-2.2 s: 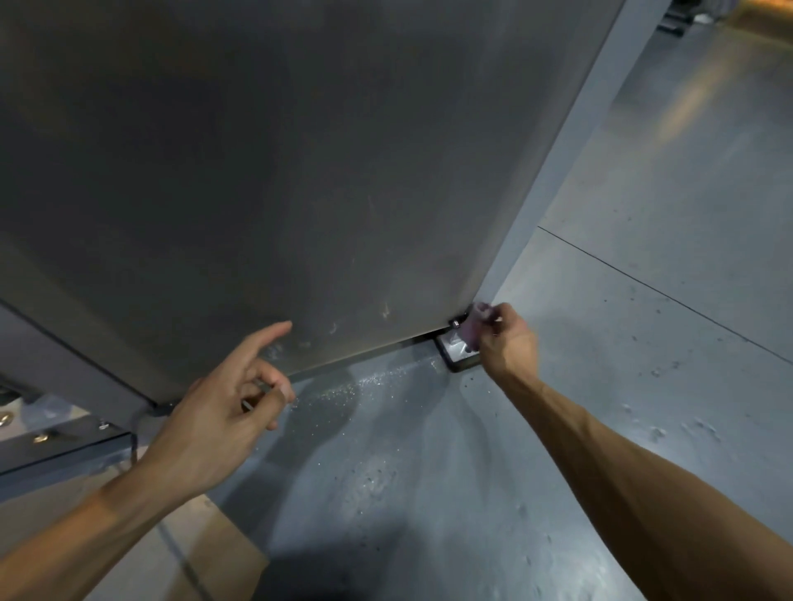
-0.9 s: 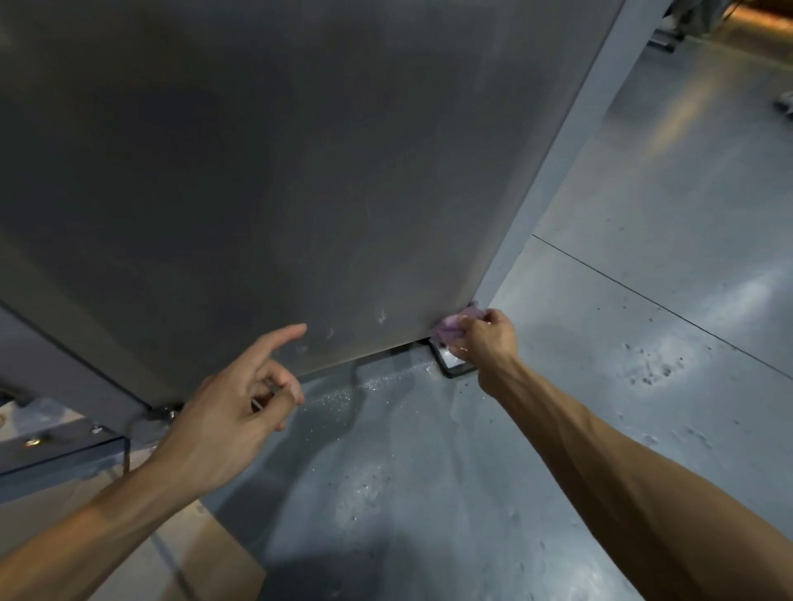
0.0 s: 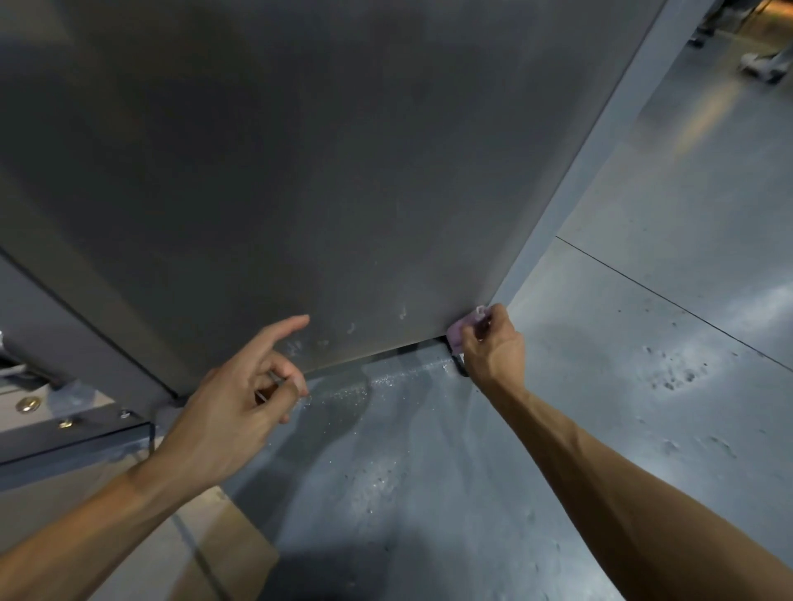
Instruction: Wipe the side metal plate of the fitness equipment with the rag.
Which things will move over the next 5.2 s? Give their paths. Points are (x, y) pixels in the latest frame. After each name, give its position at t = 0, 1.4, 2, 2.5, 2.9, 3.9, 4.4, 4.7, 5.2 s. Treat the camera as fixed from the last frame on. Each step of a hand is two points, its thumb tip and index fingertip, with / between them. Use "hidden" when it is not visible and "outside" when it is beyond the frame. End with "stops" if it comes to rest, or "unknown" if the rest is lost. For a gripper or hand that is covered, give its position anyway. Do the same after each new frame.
purple cleaning rag: (463, 330) (455, 329) (388, 348) (388, 352) (309, 377) (257, 390) (235, 391) (192, 410) (172, 452)
left hand: (294, 380)/(309, 315) (280, 372)/(296, 310) (192, 378)/(213, 339) (144, 401)/(174, 337) (105, 435)/(160, 357) (91, 433)/(145, 363) (77, 422)/(143, 364) (67, 412)/(133, 362) (67, 413)/(134, 362)
right hand: (474, 317)/(474, 327) (446, 330)/(445, 328) (385, 336)/(386, 348) (390, 351)/(390, 347) (318, 379)/(314, 378) (260, 395)/(246, 394) (242, 394)/(227, 395) (190, 410)/(185, 403) (161, 459)/(172, 444)

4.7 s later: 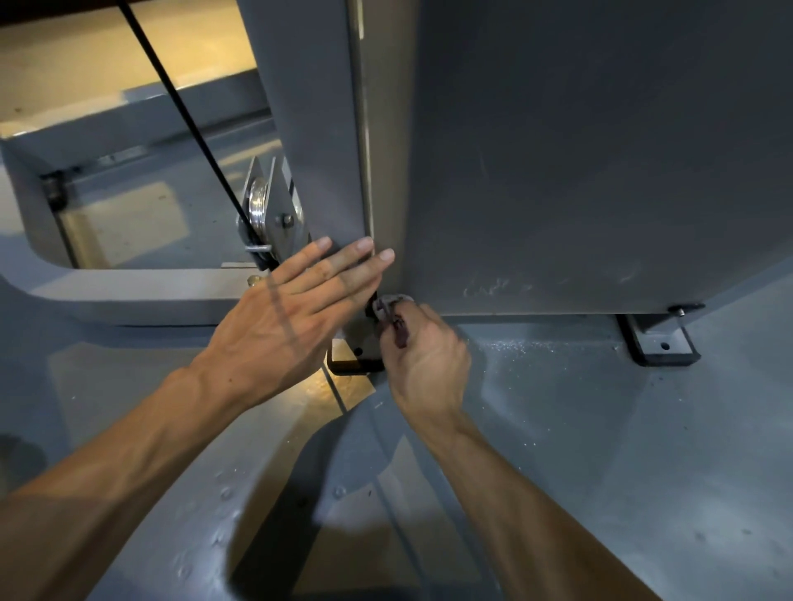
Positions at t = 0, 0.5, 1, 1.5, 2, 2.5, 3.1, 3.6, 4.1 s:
purple cleaning rag: (395, 322) (373, 356) (357, 346) (381, 322) (428, 333) (445, 312) (455, 292) (446, 301) (446, 298)
right hand: (393, 321)/(390, 314) (365, 358)/(372, 348) (358, 338)/(353, 334) (384, 336)/(381, 327) (426, 339)/(423, 333) (468, 312)/(457, 308) (476, 291)/(481, 296) (467, 293)/(470, 304) (468, 286)/(477, 297)

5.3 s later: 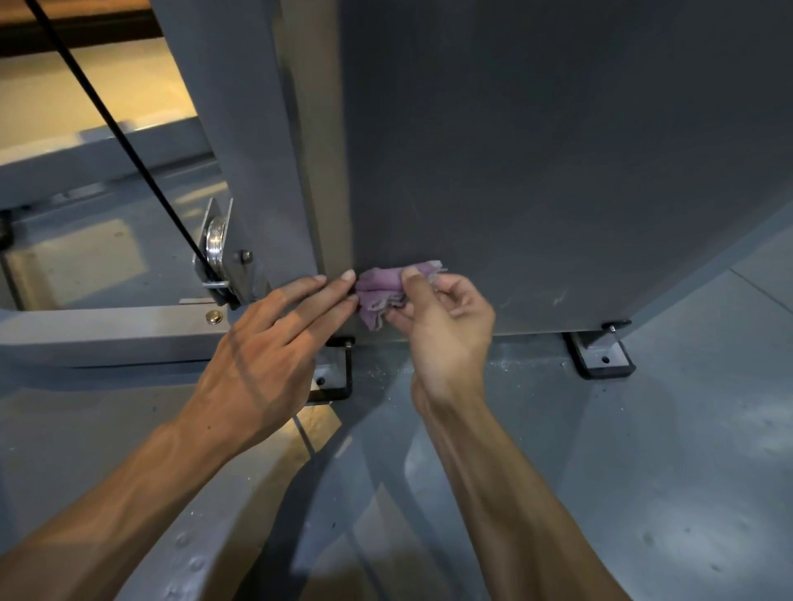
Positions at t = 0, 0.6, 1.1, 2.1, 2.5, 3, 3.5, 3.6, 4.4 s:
purple cleaning rag: (389, 289) (420, 337) (424, 341) (420, 312) (424, 335) (432, 347) (446, 341) (448, 329) (442, 328)
left hand: (299, 334)/(346, 292) (304, 345)/(355, 301) (313, 341)/(363, 300) (326, 337)/(372, 300) (325, 340)/(371, 302) (329, 342)/(374, 305) (319, 349)/(368, 309) (318, 348)/(369, 307) (323, 347)/(370, 317)
right hand: (408, 277)/(410, 288) (441, 315)/(436, 332) (442, 323)/(434, 332) (452, 291)/(451, 314) (452, 313)/(446, 328) (456, 329)/(443, 337) (470, 319)/(454, 331) (478, 306)/(464, 320) (474, 306)/(462, 317)

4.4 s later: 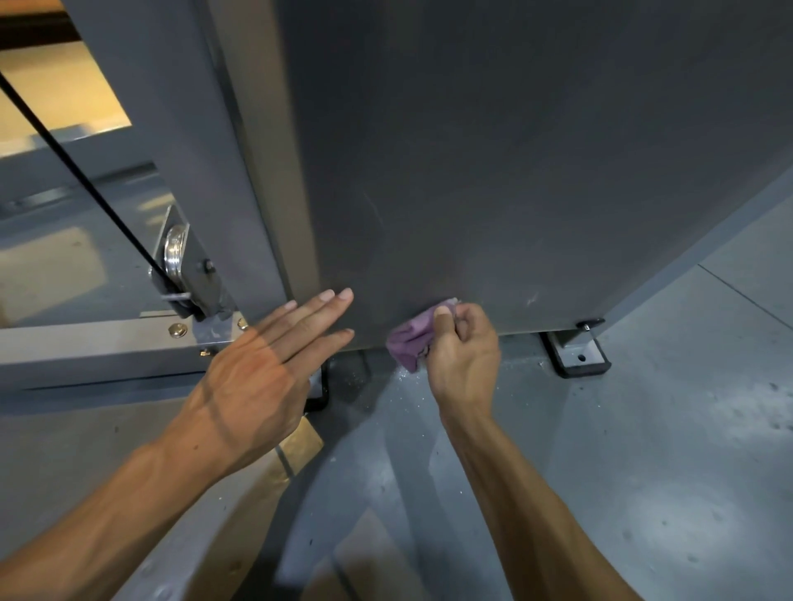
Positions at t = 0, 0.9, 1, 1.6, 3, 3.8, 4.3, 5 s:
purple cleaning rag: (415, 335) (428, 347) (436, 343) (457, 323) (512, 273) (505, 333) (520, 315) (466, 342)
left hand: (290, 360)/(340, 326) (297, 371)/(349, 334) (297, 372)/(351, 334) (301, 365)/(355, 329) (338, 358)/(394, 321) (345, 359)/(396, 326) (354, 353)/(406, 322) (370, 356)/(420, 334)
right hand: (447, 311)/(435, 323) (453, 331)/(440, 337) (459, 325)/(447, 333) (488, 299)/(478, 317) (559, 235)/(544, 259) (537, 305)/(523, 316) (547, 287)/(529, 304) (485, 342)/(464, 342)

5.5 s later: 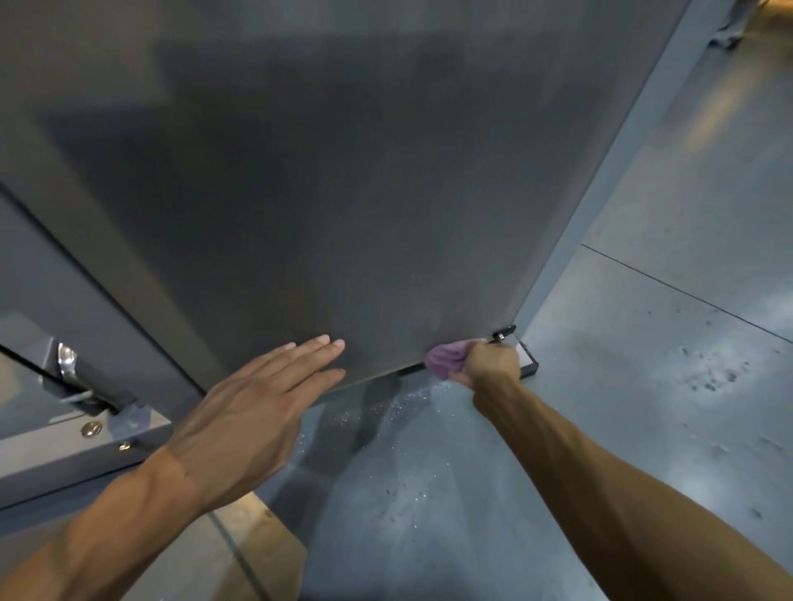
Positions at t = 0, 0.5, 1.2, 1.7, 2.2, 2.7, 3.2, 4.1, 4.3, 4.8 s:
purple cleaning rag: (449, 358) (486, 348) (439, 360) (401, 377) (349, 391) (269, 413) (215, 440) (253, 450) (268, 453) (408, 410)
left hand: (275, 408)/(330, 375) (282, 408)/(336, 374) (291, 411)/(337, 380) (246, 422)/(297, 390) (144, 464)/(215, 413) (104, 479)/(157, 423) (120, 473)/(157, 433) (239, 476)/(243, 418) (241, 438)/(272, 425) (390, 393)/(404, 389)
right hand: (468, 354)/(458, 352) (497, 365)/(476, 358) (449, 360)/(451, 354) (407, 390)/(392, 389) (348, 403)/(333, 401) (287, 419)/(262, 420) (246, 412)/(231, 416) (268, 418)/(259, 433) (279, 387)/(282, 429) (402, 377)/(390, 381)

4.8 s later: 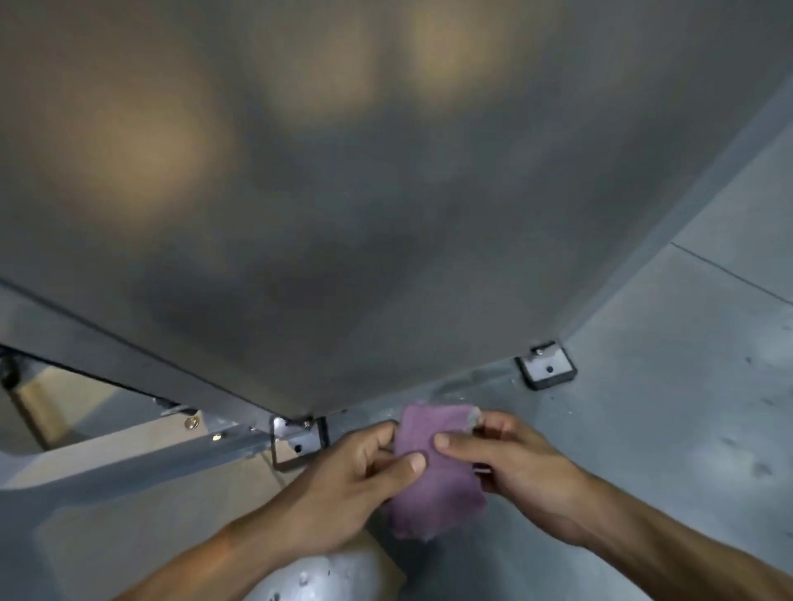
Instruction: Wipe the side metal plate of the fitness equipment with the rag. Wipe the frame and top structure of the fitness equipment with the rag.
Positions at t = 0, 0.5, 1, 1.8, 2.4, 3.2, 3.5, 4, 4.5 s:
purple cleaning rag: (436, 468) (726, 541) hidden hidden hidden hidden hidden hidden hidden
left hand: (421, 454)/(435, 443) (675, 526)/(644, 433) unknown

